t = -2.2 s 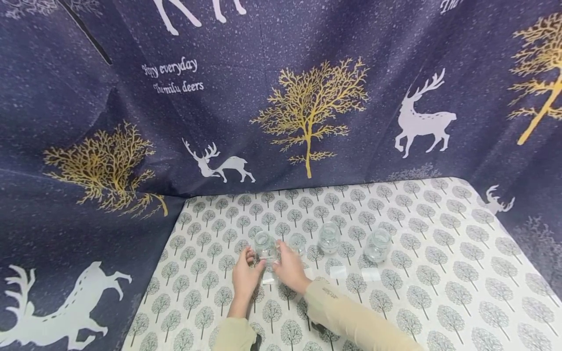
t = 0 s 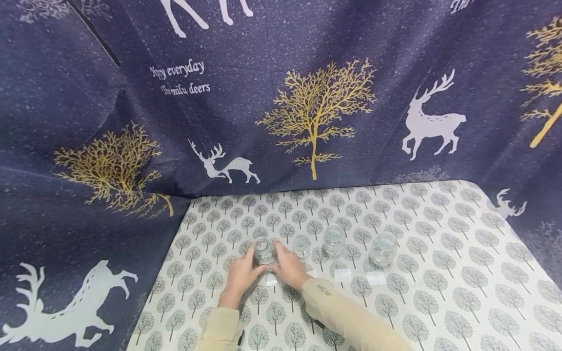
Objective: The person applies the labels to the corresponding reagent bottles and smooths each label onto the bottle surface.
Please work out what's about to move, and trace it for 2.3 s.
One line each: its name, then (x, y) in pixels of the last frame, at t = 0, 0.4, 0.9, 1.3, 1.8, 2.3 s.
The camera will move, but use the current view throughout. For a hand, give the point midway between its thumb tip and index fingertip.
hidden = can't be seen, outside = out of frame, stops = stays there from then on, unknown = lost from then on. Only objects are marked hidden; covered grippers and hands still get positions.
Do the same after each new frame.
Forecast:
right hand: (270, 254) (271, 254) (271, 253) (271, 252) (273, 252) (281, 259)

